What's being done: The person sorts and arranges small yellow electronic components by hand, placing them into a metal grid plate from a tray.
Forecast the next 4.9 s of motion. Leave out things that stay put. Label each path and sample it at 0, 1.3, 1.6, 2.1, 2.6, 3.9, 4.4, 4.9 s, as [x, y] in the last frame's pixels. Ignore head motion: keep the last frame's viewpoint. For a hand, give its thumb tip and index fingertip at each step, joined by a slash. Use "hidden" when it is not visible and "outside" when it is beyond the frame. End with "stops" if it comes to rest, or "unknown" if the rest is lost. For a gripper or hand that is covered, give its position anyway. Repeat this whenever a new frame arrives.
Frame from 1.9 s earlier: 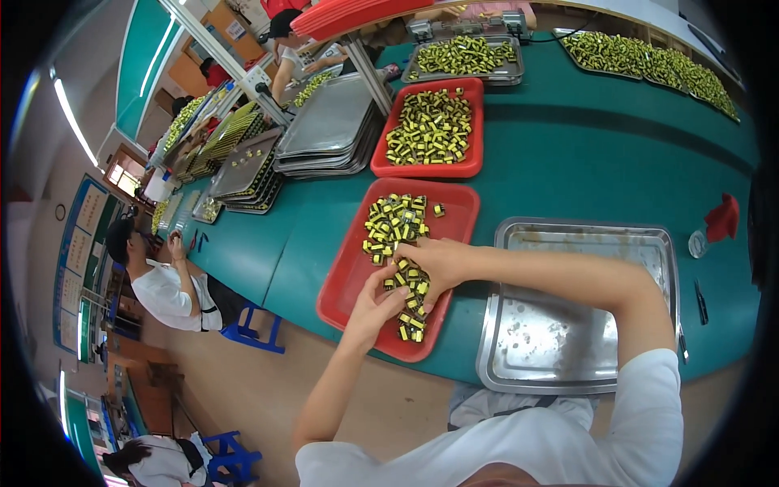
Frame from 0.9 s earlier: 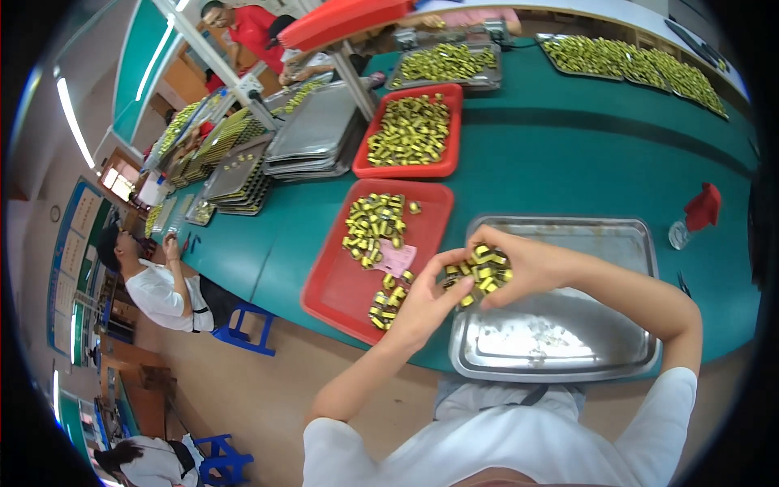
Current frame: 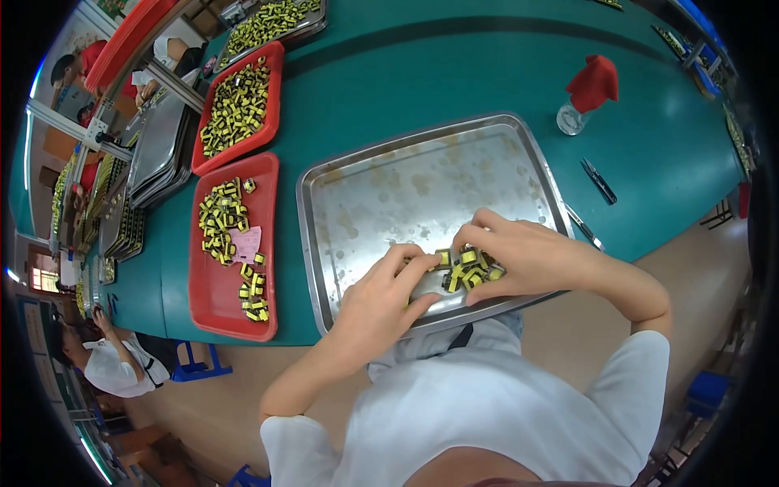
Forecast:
handful of yellow and black components: [469, 269] [480, 258] [480, 258] [480, 258] [480, 258] hidden hidden hidden
handful of yellow and black components: [253, 292] [266, 303] [262, 297] [254, 292] [284, 262] hidden hidden hidden
large handful of yellow and black components: [222, 217] [222, 217] [222, 217] [222, 217] [222, 217] [234, 215] [235, 211] [245, 208]
left hand: [435, 300]/[437, 260] [270, 324]/[252, 295] [267, 316]/[246, 288] [261, 307]/[240, 286] [287, 285]/[267, 262] [256, 257]/[207, 221] [236, 224]/[220, 208] [220, 202]/[225, 202]
right hand: [472, 306]/[463, 251] [290, 326]/[257, 279] [284, 310]/[256, 279] [274, 298]/[251, 276] [310, 274]/[286, 246] [268, 229]/[234, 178] [264, 236]/[231, 185] [276, 217]/[234, 189]

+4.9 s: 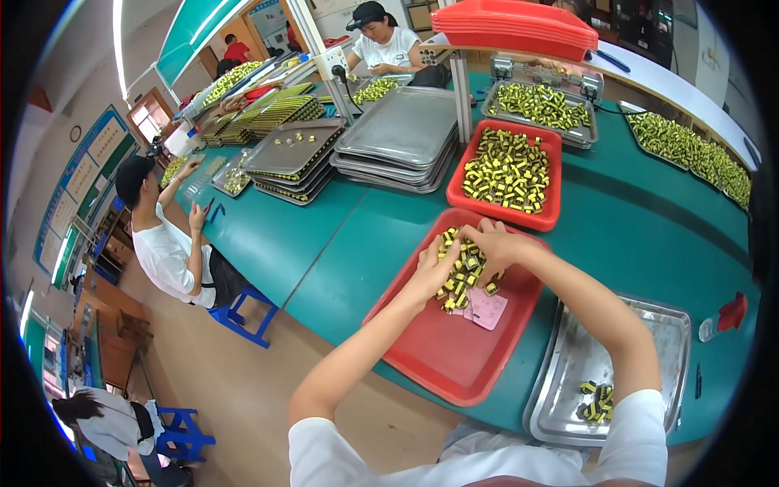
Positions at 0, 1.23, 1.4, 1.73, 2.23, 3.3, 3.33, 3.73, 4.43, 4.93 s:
large handful of yellow and black components: [463, 259] [471, 275] [470, 269] [471, 267] [465, 262] [646, 365] [648, 370] [628, 387] [624, 397] hidden
left hand: [457, 241]/[438, 236] [466, 258]/[460, 254] [457, 251]/[460, 250] [460, 253]/[458, 248] [461, 248]/[458, 243] [656, 363]/[648, 337] [656, 369]/[649, 343] [629, 391]/[630, 361] [581, 417]/[609, 380] [455, 344]/[446, 282]
right hand: [487, 288]/[458, 233] [485, 290]/[464, 256] [485, 283]/[464, 253] [483, 282]/[464, 252] [474, 276]/[455, 246] [644, 385]/[655, 356] [644, 389]/[654, 362] [621, 406]/[631, 383] [632, 395]/[641, 373] [490, 318]/[480, 271]

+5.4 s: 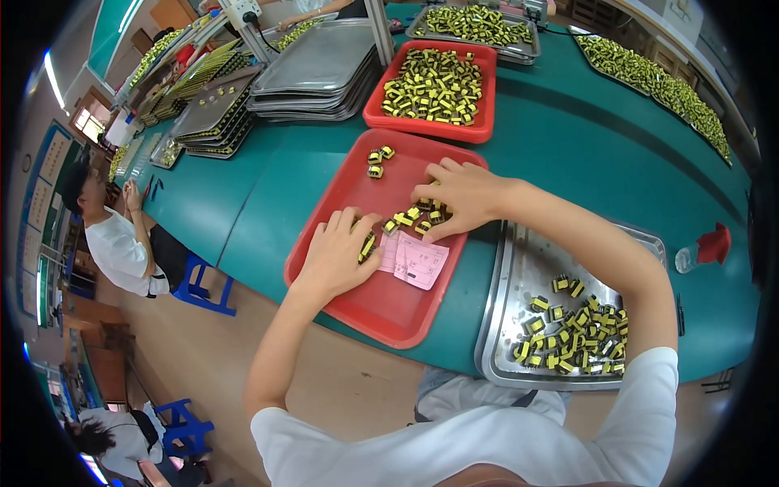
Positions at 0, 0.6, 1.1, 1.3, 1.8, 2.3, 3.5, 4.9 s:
small handful of yellow and black components: [365, 243] [363, 239] [342, 234] [418, 244] [588, 336] hidden hidden hidden
small handful of yellow and black components: [425, 214] [409, 217] [434, 191] [538, 264] [627, 331] hidden hidden hidden
few yellow and black components: [379, 161] [379, 161] [379, 161] [379, 161] [379, 161] [379, 161] [384, 159] [530, 294]
few yellow and black components: hidden hidden [435, 221] [435, 221] [435, 221] [435, 221] [411, 228] [651, 314]
left hand: [383, 252]/[374, 218] [375, 244]/[362, 226] [355, 237]/[345, 221] [422, 253]/[413, 228] [576, 361]/[593, 345] [537, 374]/[581, 326] [400, 164]/[381, 149] [546, 330]/[555, 309]
right hand: [427, 241]/[417, 201] [419, 233]/[405, 209] [431, 212]/[425, 199] [524, 279]/[516, 265] [605, 349]/[607, 324] [599, 319]/[598, 273] [404, 239]/[397, 217] [627, 326]/[634, 301]

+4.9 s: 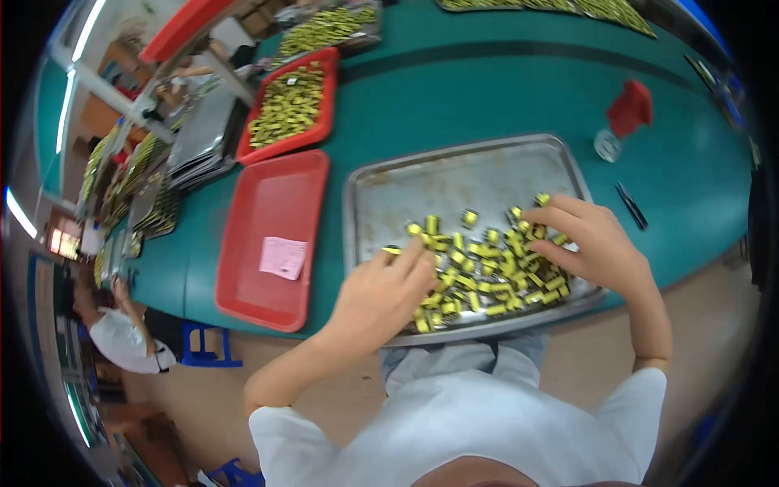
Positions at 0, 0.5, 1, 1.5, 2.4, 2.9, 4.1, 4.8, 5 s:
yellow and black component: hidden [374, 198] [378, 199] [363, 179] [372, 178] stops
yellow and black component: hidden [407, 173] [398, 180] [399, 180] [382, 173] stops
left hand: [432, 282]/[427, 258] [380, 209]/[374, 193] [367, 192]/[367, 180] [365, 189]/[358, 176] [369, 186]/[365, 176] [369, 184]/[368, 170] [371, 185]/[372, 170] [371, 184]/[368, 172] [372, 187]/[366, 174]
right hand: [538, 248]/[528, 216] [416, 185]/[411, 169] [419, 198]/[401, 175] [421, 188]/[410, 171] [401, 179]/[397, 165] stops

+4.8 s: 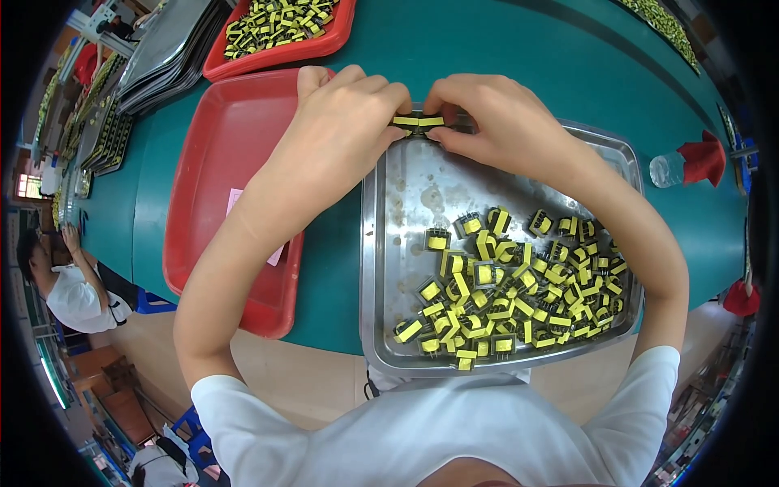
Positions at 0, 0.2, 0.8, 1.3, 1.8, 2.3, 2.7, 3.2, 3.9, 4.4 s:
yellow and black component: [437, 240] [437, 240] [437, 240] [436, 239] [434, 238] [424, 193] [439, 185] [440, 185] [441, 185] [448, 177]
yellow and black component: [498, 220] [498, 220] [498, 220] [498, 215] [507, 200] [498, 195] [489, 190] [488, 181] [485, 181] [474, 175]
yellow and black component: hidden hidden hidden hidden hidden hidden [535, 148] [530, 178] [509, 177] [499, 175]
left hand: [394, 132]/[395, 113] [395, 135]/[391, 116] [394, 133]/[401, 109] [404, 255]/[434, 224] [412, 258]/[439, 227] [415, 196]/[410, 180] [470, 189]/[453, 162] [469, 181]/[494, 163] [458, 193]/[470, 153] [450, 194]/[439, 172]
right hand: [440, 134]/[440, 112] [440, 136]/[440, 112] [457, 129]/[452, 103] [510, 226]/[502, 201] [516, 213]/[510, 184] [473, 217]/[466, 194] [528, 174]/[524, 158] [532, 189]/[529, 162] [505, 195]/[508, 161] [485, 199]/[483, 162]

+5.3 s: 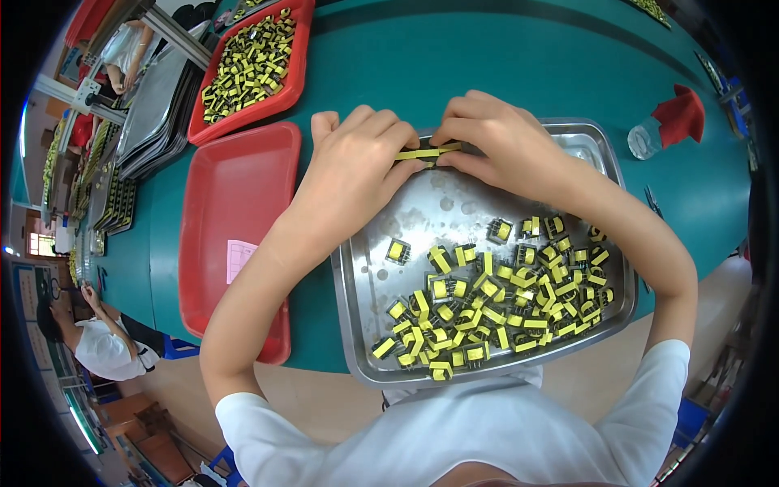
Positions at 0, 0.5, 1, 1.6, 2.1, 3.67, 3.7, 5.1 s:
yellow and black component: [397, 251] [397, 251] [397, 251] [398, 252] hidden [426, 202] stops
yellow and black component: [500, 230] [500, 230] [500, 230] [493, 231] [473, 217] [475, 218] [475, 218] [478, 210]
yellow and black component: hidden hidden hidden hidden hidden [385, 235] [384, 233] [405, 200]
left hand: [413, 169]/[405, 152] [416, 166]/[408, 143] [416, 168]/[409, 146] [398, 266]/[392, 239] [402, 239]/[408, 218] [382, 253]/[381, 226] [382, 251]/[380, 223] [415, 218]/[411, 187]
right hand: [448, 162]/[444, 143] [451, 159]/[438, 130] [452, 164]/[445, 139] [503, 244]/[495, 223] [465, 237]/[466, 213] [514, 214]/[493, 190] [514, 214]/[495, 188] [497, 225]/[490, 196]

